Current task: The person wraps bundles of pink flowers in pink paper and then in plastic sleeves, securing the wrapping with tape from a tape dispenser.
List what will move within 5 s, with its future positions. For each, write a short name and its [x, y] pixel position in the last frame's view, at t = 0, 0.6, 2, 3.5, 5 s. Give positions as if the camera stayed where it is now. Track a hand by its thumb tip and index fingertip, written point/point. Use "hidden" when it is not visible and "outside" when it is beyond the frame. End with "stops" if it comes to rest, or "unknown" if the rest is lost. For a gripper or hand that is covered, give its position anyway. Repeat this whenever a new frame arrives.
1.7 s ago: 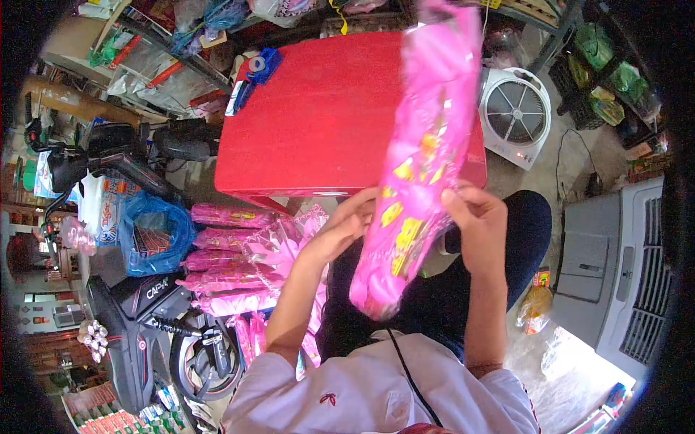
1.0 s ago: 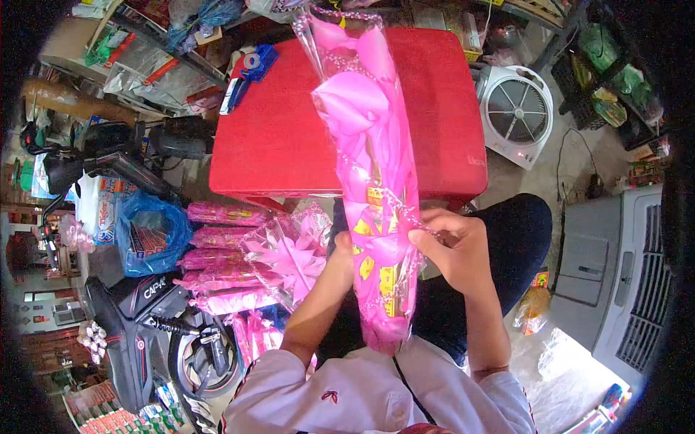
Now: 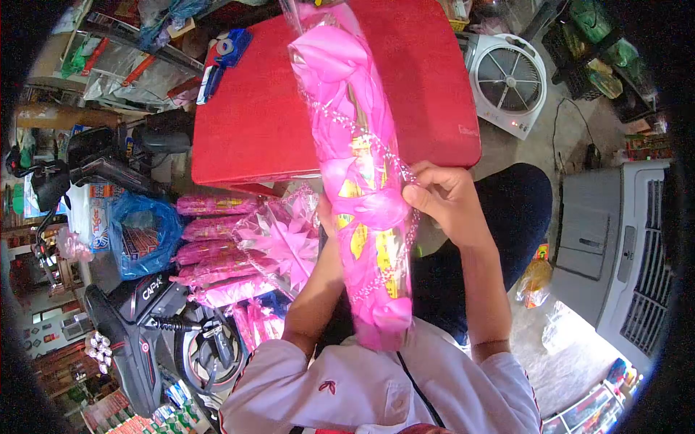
pink floral-wrapped bundle in a plastic sleeve: [361, 163] [357, 140] [380, 153] [424, 156] [398, 265]
left hand: [311, 196]/[369, 160] [384, 202]/[366, 172] [422, 218]/[403, 170] [441, 214]/[395, 144] [371, 286]/[390, 231]
right hand: [402, 195]/[405, 197] [399, 202]/[406, 194] [414, 219]/[426, 212] [437, 188]/[456, 164] [440, 258]/[429, 242]

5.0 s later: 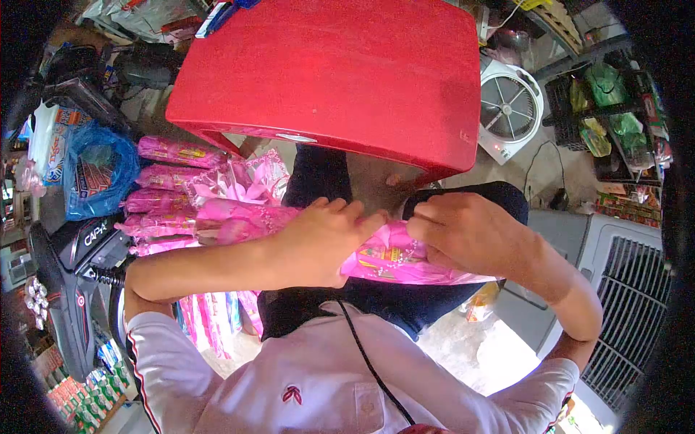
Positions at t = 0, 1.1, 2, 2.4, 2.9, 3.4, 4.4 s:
pink floral-wrapped bundle in a plastic sleeve: [382, 252] [386, 287] [394, 268] [390, 286] [385, 308] [380, 319] [372, 313]
left hand: [345, 269]/[379, 214] [338, 296]/[380, 252] [355, 300]/[383, 242] [345, 309]/[380, 252] [331, 332]/[382, 278] [323, 340]/[374, 289] [325, 339]/[366, 302]
right hand: [430, 252]/[423, 234] [467, 311]/[444, 288] [456, 250]/[446, 232] [444, 260]/[439, 246] [436, 289]/[435, 276] [426, 299]/[426, 286] [409, 294]/[409, 285]

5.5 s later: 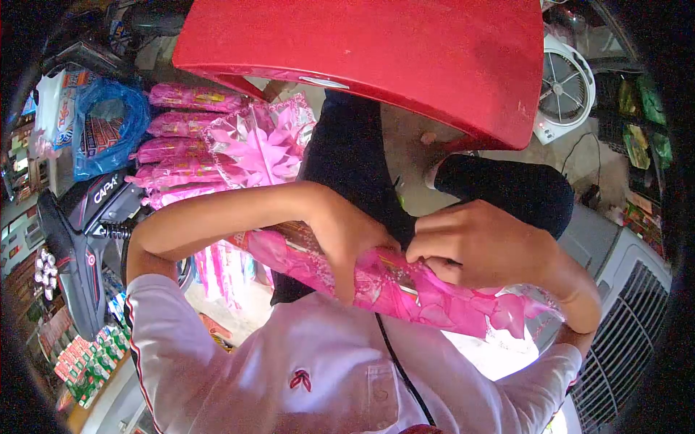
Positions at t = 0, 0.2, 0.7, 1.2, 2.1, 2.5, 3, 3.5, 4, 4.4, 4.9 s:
pink floral-wrapped bundle in a plastic sleeve: [396, 285] [399, 280] [398, 252] [459, 73] [444, 108] [433, 96] [417, 98] [435, 102] [469, 114] [484, 98] [462, 96]
left hand: [341, 306]/[397, 274] [345, 299]/[396, 272] [342, 286]/[407, 237] [465, 164]/[450, 64] [359, 136]/[436, 143] [352, 156]/[449, 134] [371, 141]/[454, 125] [404, 136]/[465, 127] [412, 175]/[422, 133] [458, 166]/[458, 114] [440, 96]/[439, 87]
right hand: [434, 264]/[434, 258] [450, 259]/[443, 255] [552, 208]/[534, 198] [436, 193]/[474, 180] [456, 218]/[473, 236] [464, 229]/[478, 244] [452, 219]/[465, 225] [467, 220]/[470, 220] [480, 246]/[483, 235] [472, 172]/[478, 174] [508, 155]/[496, 112]

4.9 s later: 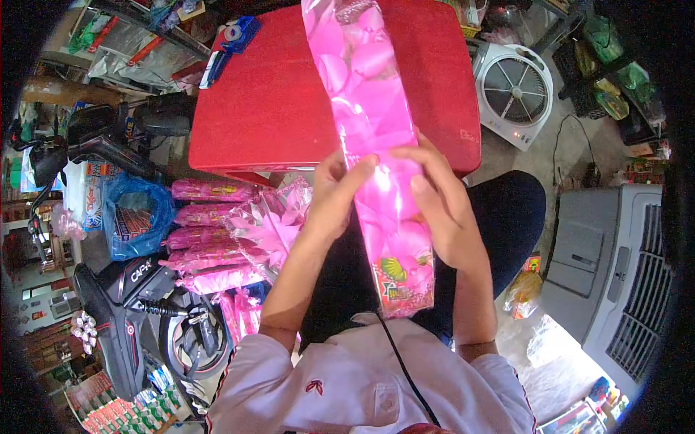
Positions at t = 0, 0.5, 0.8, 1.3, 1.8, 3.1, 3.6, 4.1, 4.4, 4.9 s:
pink floral-wrapped bundle in a plastic sleeve: [380, 154] [315, 143] [296, 139] [272, 145] [269, 148] [266, 169] [267, 172] [268, 163] [287, 160] [288, 157]
left hand: [370, 159]/[374, 151] [277, 118]/[294, 108] [256, 133]/[274, 122] [229, 153]/[247, 131] [227, 160]/[246, 135] [222, 195]/[242, 151] [225, 194]/[237, 156] [213, 177]/[233, 139] [223, 164]/[247, 131] [231, 163]/[256, 131]
right hand: [414, 183]/[399, 157] [443, 248]/[458, 225] [402, 234]/[426, 228] [415, 212]/[432, 210] [404, 207]/[417, 204] [437, 197]/[432, 198] [433, 195]/[432, 201] [394, 237]/[419, 210] [432, 210]/[475, 157] [422, 202]/[446, 146]

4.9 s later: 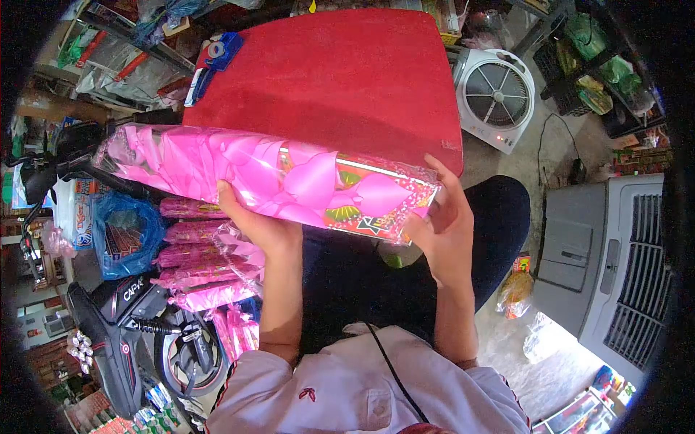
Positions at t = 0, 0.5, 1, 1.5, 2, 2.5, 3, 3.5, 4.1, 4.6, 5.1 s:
pink floral-wrapped bundle in a plastic sleeve: [271, 178] [265, 175] [262, 183] [258, 188] [257, 185] [255, 192] [257, 186] [258, 186] [264, 190] [262, 190] [266, 195]
left hand: [216, 184]/[240, 151] [214, 190]/[235, 157] [214, 205]/[234, 165] [214, 209]/[232, 169] [208, 202]/[225, 163] [212, 213]/[229, 170] [215, 201]/[225, 167] [206, 204]/[226, 166] [218, 208]/[228, 174] [214, 204]/[217, 174] [214, 214]/[215, 185]
right hand: [403, 216]/[426, 159] [408, 223]/[423, 196] [409, 211]/[420, 210] [399, 212]/[397, 208] [413, 218]/[422, 215] [400, 217]/[409, 200] [410, 214]/[422, 216] [426, 221]/[432, 213] [411, 230]/[417, 229] [429, 218]/[438, 210] [431, 213]/[438, 203]

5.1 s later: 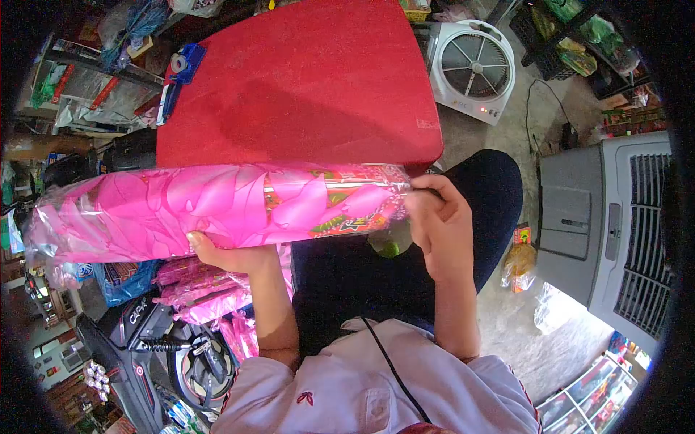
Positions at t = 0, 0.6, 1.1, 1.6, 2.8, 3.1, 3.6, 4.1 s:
pink floral-wrapped bundle in a plastic sleeve: [230, 207] [242, 192] [243, 190] [238, 193] [235, 191] [235, 189] [232, 191] [238, 192]
left hand: [186, 233]/[186, 203] [185, 204]/[204, 169] [186, 205]/[205, 167] [183, 213]/[203, 174] [180, 216]/[197, 175] [182, 208]/[199, 170] [180, 215]/[194, 173] [183, 216]/[200, 172]
right hand: [406, 202]/[414, 189] [386, 232]/[398, 214] [386, 223]/[402, 208] [384, 221]/[401, 194] [379, 218]/[400, 205] [358, 232]/[383, 223] [393, 197]/[398, 180] [395, 185]/[407, 149]

